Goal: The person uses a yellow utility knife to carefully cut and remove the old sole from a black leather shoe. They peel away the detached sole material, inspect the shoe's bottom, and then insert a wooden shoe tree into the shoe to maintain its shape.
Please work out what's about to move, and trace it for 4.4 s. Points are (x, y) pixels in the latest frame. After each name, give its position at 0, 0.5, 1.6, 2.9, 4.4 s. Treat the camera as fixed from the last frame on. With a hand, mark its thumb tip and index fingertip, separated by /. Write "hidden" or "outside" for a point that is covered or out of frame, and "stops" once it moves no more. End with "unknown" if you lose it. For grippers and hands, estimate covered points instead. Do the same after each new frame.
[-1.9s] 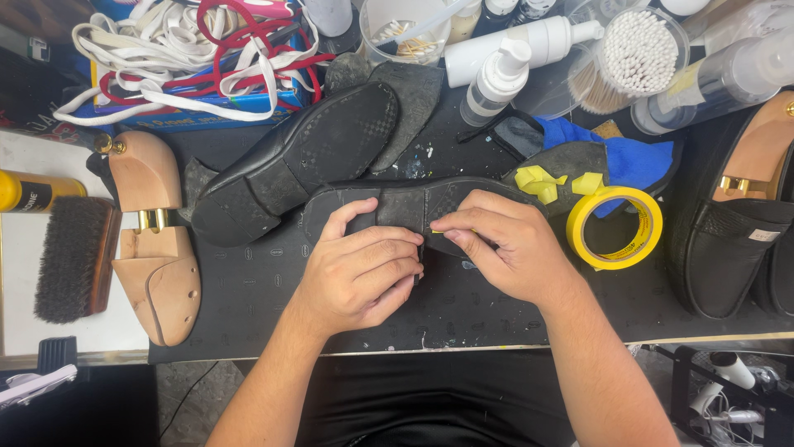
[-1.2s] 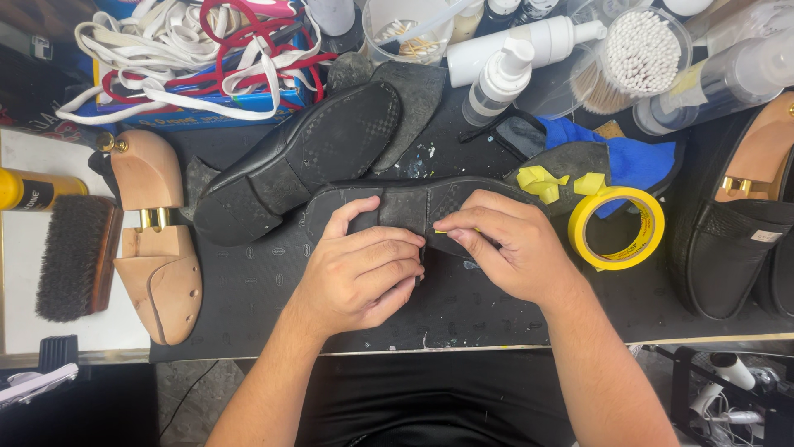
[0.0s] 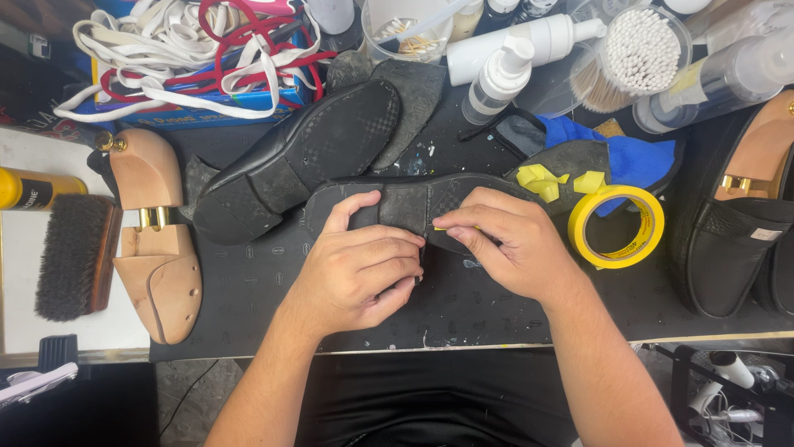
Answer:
yellow utility knife: (442, 228) (490, 195) (450, 214) (443, 217) (472, 219)
left hand: (413, 280)/(413, 277) (421, 246)/(422, 242) (428, 238)/(426, 233) (429, 242)/(422, 241) (426, 248)/(419, 247)
right hand: (452, 231)/(441, 223) (480, 201)/(467, 190) (458, 220)/(453, 204) (448, 221)/(440, 208) (451, 223)/(445, 213)

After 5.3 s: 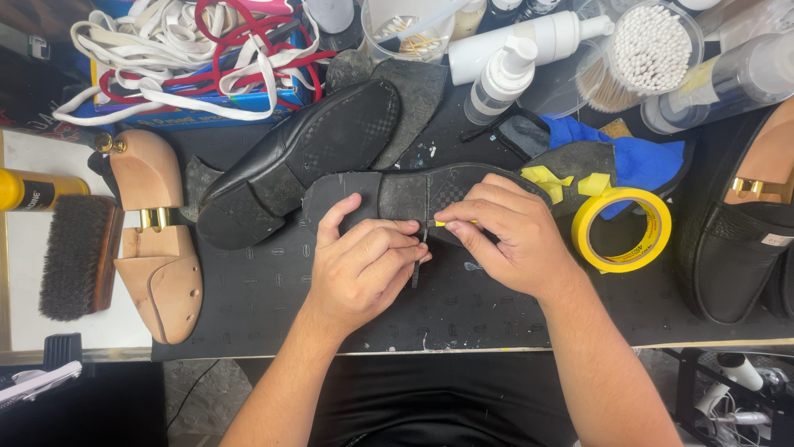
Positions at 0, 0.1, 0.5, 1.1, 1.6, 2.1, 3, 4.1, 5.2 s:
thin black strip of sole: (417, 267) (416, 267) (416, 270) (415, 271) (414, 271) (415, 272) (413, 273) (413, 275) (411, 298)
left hand: (423, 254)/(417, 255) (424, 254)/(416, 255) (425, 257)/(417, 258) (424, 260)/(416, 259) (422, 263)/(416, 262) (423, 266)/(417, 265) (419, 266)/(416, 268) (420, 270)/(414, 271) (426, 299)/(416, 291)

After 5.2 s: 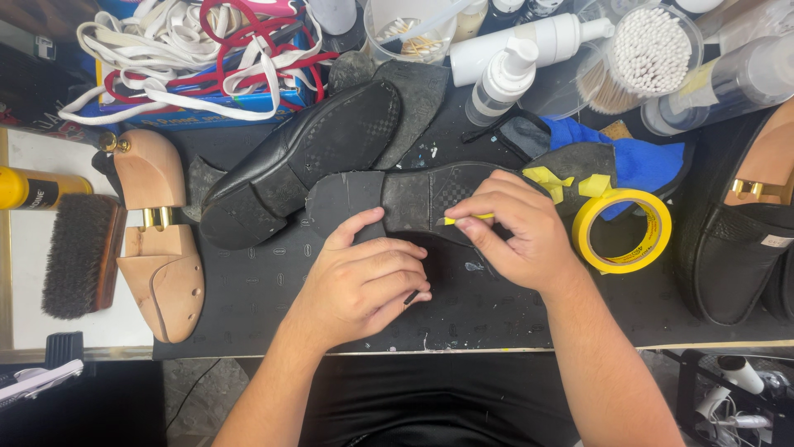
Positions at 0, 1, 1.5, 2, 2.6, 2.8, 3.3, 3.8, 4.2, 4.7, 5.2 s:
black leather shoe with checkered sole: (424, 202) (467, 216) (468, 227) (458, 232) (427, 237) (429, 240) (427, 241) (416, 255) (418, 247) (429, 246) (407, 260)
yellow utility knife: (479, 217) (562, 249) (554, 272) (549, 271) (512, 247) (514, 246) (511, 251) (606, 222) (604, 230) (592, 222) (528, 212)
thin black strip of sole: (412, 297) hidden hidden hidden hidden hidden hidden (430, 307) stops
left hand: (426, 298)/(418, 290) (443, 273)/(374, 210) (434, 304)/(375, 265) (419, 300)/(369, 272) (411, 288)/(379, 196) (391, 274)/(378, 197) (420, 314)/(368, 191) (383, 280)/(427, 199) (382, 272)/(444, 195) (415, 266)/(430, 200) (391, 259)/(375, 229)
right hand: (461, 220)/(457, 212) (551, 260)/(541, 212) (468, 291)/(507, 219) (465, 297)/(496, 230) (465, 277)/(490, 264) (468, 275)/(493, 262) (469, 278)/(493, 264) (517, 242)/(572, 224) (512, 243)/(574, 227) (509, 236)/(559, 226) (496, 218)/(523, 182)

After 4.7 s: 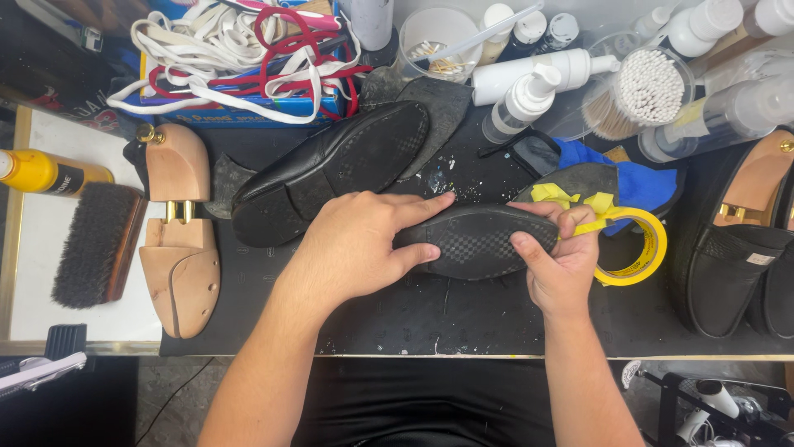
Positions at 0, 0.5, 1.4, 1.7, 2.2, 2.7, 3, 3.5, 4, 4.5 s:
black leather shoe with checkered sole: (444, 243) (429, 252) (420, 246) (405, 251) (400, 250) stops
yellow utility knife: (591, 227) (537, 215) (527, 210) hidden hidden hidden hidden hidden hidden hidden
gray half-sole piece: (443, 110) (443, 110) (529, 163) (472, 255) (460, 254) (452, 255) (459, 254) (462, 250) (458, 251) (451, 256)
left hand: (436, 258)/(451, 199) (415, 251)/(400, 223) (408, 287)/(392, 224) (412, 287)/(391, 228) (417, 268)/(393, 227) stops
right hand: (515, 238)/(561, 231) (508, 218)/(532, 188) (531, 150)/(555, 130) (442, 244)/(442, 212) (427, 246)/(426, 218) (412, 241)/(421, 225) (434, 273)/(422, 236) (436, 298)/(423, 258) (433, 294)/(425, 258) (420, 246)/(426, 221)

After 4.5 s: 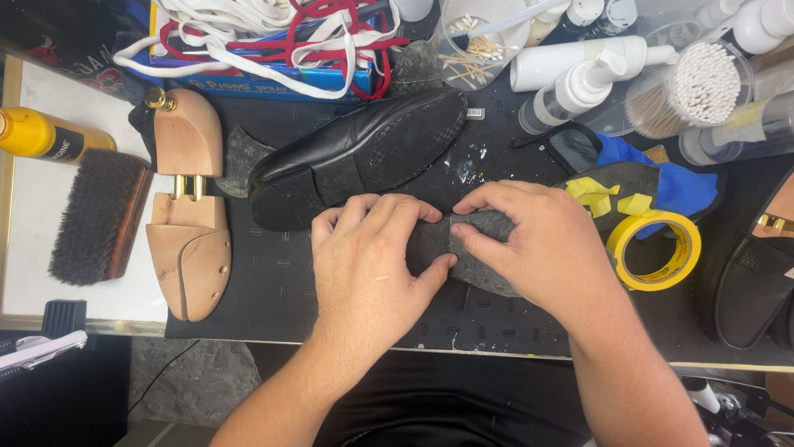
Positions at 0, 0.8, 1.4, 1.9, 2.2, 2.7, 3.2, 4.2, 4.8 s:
black leather shoe with checkered sole: (431, 241) (430, 244) (434, 245) (435, 243) (448, 240) (446, 241) (438, 241) (464, 250) (528, 272)
gray half-sole piece: (494, 248) (491, 254) (491, 246) (492, 243) (545, 235) (551, 249) (587, 249) (595, 217) (595, 217)
left hand: (447, 263)/(431, 218) (448, 255)/(433, 223) (449, 269)/(433, 219) (452, 279)/(437, 215) (434, 287)/(436, 195) (425, 289)/(424, 196) (406, 278)/(398, 225) (424, 306)/(396, 237) (452, 302)/(468, 278)
right hand: (456, 235)/(463, 209) (453, 230)/(465, 208) (460, 246)/(460, 212) (464, 244)/(460, 211) (503, 232)/(508, 200) (525, 219)/(526, 188) (586, 195)/(583, 174) (534, 317)/(544, 172) (479, 311)/(555, 204)

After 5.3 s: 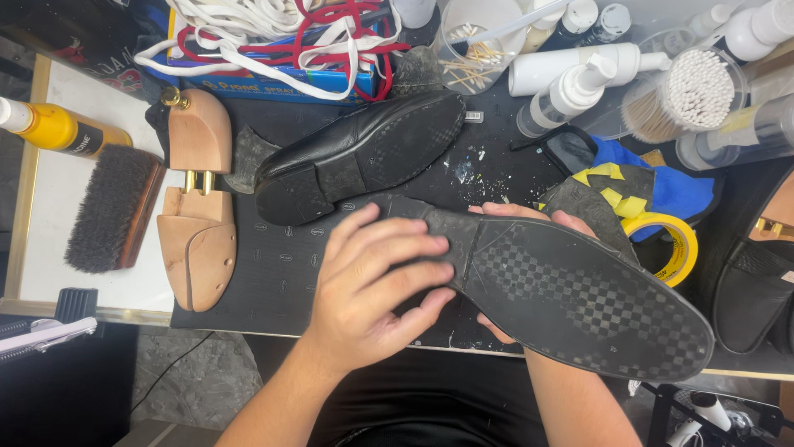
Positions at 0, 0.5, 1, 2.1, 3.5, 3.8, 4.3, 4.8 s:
black leather shoe with checkered sole: (521, 273) (446, 215) (430, 205) (444, 183) stops
yellow utility knife: hidden hidden hidden (562, 204) (494, 237) stops
gray half-sole piece: (586, 214) (586, 214) (586, 214) (566, 234) (466, 263) stops
left hand: (449, 300)/(446, 270) (434, 271)/(408, 185) (424, 255)/(402, 172) (437, 240)/(411, 153) stops
right hand: (492, 306)/(550, 208) (485, 262)/(498, 210) (511, 254)/(513, 237) (572, 236)/(576, 214) (467, 232)/(463, 212) (467, 231)/(462, 211) (463, 233)/(459, 213) (461, 233)/(455, 214)

